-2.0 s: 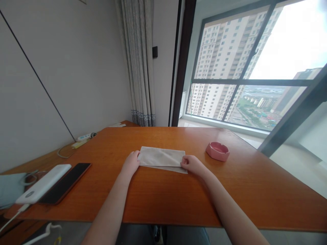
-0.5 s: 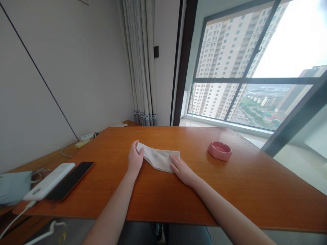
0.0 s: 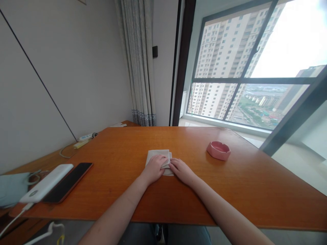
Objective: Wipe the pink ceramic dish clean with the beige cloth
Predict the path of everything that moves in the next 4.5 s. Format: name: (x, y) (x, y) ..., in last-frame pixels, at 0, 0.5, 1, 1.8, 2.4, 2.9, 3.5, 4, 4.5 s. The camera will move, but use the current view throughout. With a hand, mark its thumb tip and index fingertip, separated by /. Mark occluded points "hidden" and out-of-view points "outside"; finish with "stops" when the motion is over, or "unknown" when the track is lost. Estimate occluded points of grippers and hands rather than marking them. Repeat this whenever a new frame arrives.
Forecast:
beige cloth: (159, 159) (161, 161) (164, 164) (177, 165) (237, 174) (242, 179) stops
left hand: (164, 168)/(170, 162) (170, 173)/(176, 165) (160, 163)/(158, 154) (161, 159)/(163, 154) (162, 165)/(161, 157) (161, 165)/(164, 161) (161, 168)/(163, 167) (162, 167)/(161, 169) (163, 166)/(161, 169)
right hand: (169, 164)/(167, 168) (173, 160)/(172, 162) (172, 172)/(169, 164) (188, 165)/(186, 163) (243, 169)/(243, 161) (160, 162)/(153, 156) (161, 164)/(158, 163) (172, 158)/(169, 153) (217, 155)/(221, 155)

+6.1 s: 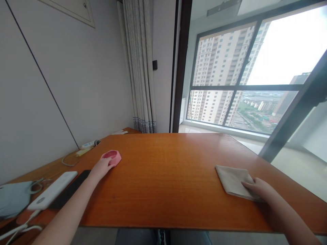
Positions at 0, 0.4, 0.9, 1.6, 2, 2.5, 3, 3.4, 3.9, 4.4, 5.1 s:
beige cloth: (236, 182) (203, 176) (109, 187) (99, 185) stops
pink ceramic dish: (111, 159) (110, 159) (110, 159) (110, 159) (110, 159) (110, 159) (110, 159) (110, 159) (111, 158) (168, 167) (169, 168)
left hand: (115, 164)/(113, 163) (139, 174)/(141, 166) (104, 183)/(103, 170) (140, 172)/(143, 161) (173, 167)/(175, 163) (172, 169)/(173, 168) (171, 169)/(173, 167) (154, 153)/(149, 143) (119, 160)/(115, 158) (172, 178)/(170, 175) (146, 161)/(145, 158)
right hand: (242, 180)/(247, 184) (202, 169)/(200, 164) (162, 190)/(161, 182) (165, 172)/(165, 172) (167, 158)/(168, 168) (166, 159)/(167, 169) (167, 159)/(167, 170) (171, 157)/(170, 163) (166, 161)/(167, 168) (174, 154)/(171, 154) (175, 158)/(172, 158)

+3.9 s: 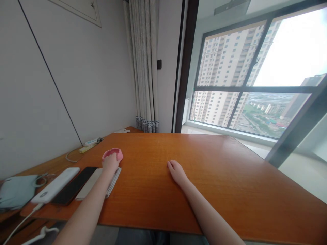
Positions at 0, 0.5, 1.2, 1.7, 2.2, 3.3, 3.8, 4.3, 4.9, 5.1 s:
beige cloth: (96, 183) (96, 183) (96, 183) (105, 183) (111, 182) (183, 151) (176, 168) (169, 160) (169, 166) (166, 168)
pink ceramic dish: (113, 157) (169, 168) (171, 170) (172, 169) (172, 170) (172, 169) (172, 168) (163, 156) (164, 157) (161, 158)
left hand: (120, 159)/(117, 157) (173, 180)/(171, 177) (147, 162)/(147, 158) unknown
right hand: (168, 162)/(169, 170) (176, 155)/(173, 155) (177, 160)/(174, 159) (177, 160)/(174, 159) (176, 159)/(174, 159) (184, 160)/(180, 155) (171, 174)/(170, 169) (165, 168)/(163, 165) (165, 167)/(164, 168) (164, 167)/(163, 168)

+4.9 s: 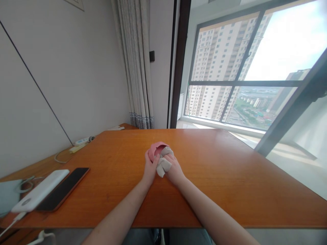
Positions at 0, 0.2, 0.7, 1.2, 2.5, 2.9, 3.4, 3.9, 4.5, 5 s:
beige cloth: (165, 162) (162, 164) (162, 165) (160, 164) (161, 170) (162, 165) (164, 164) (164, 163) (160, 164) (162, 165)

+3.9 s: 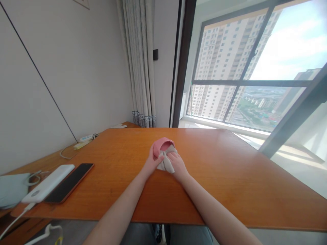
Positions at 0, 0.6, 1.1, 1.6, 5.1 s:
beige cloth: (167, 161) (163, 161) (164, 163) (161, 164) (171, 152)
pink ceramic dish: (163, 149) (160, 151) (160, 150) (159, 151) (163, 157)
left hand: (161, 154)/(155, 143) (159, 153)/(157, 144) (159, 153)/(153, 143) (158, 153)/(154, 142) (160, 152)/(161, 147)
right hand: (163, 160)/(164, 162) (162, 163)/(159, 161) (162, 161)/(160, 161) (161, 162)/(160, 163) (169, 151)/(167, 147)

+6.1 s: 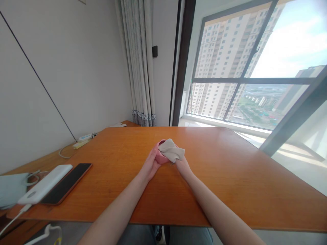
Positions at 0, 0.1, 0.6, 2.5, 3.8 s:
beige cloth: (172, 150) (178, 150) (169, 152) (182, 149) (176, 145)
pink ceramic dish: (163, 153) (169, 156) (162, 158) (168, 152) (167, 161)
left hand: (156, 148)/(161, 143) (156, 148)/(167, 148) (157, 150)/(160, 147) (161, 151)/(166, 149) (160, 151)/(164, 151)
right hand: (169, 153)/(167, 147) (176, 150)/(173, 150) (169, 156)/(167, 146) (176, 153)/(174, 150) (174, 151)/(172, 148)

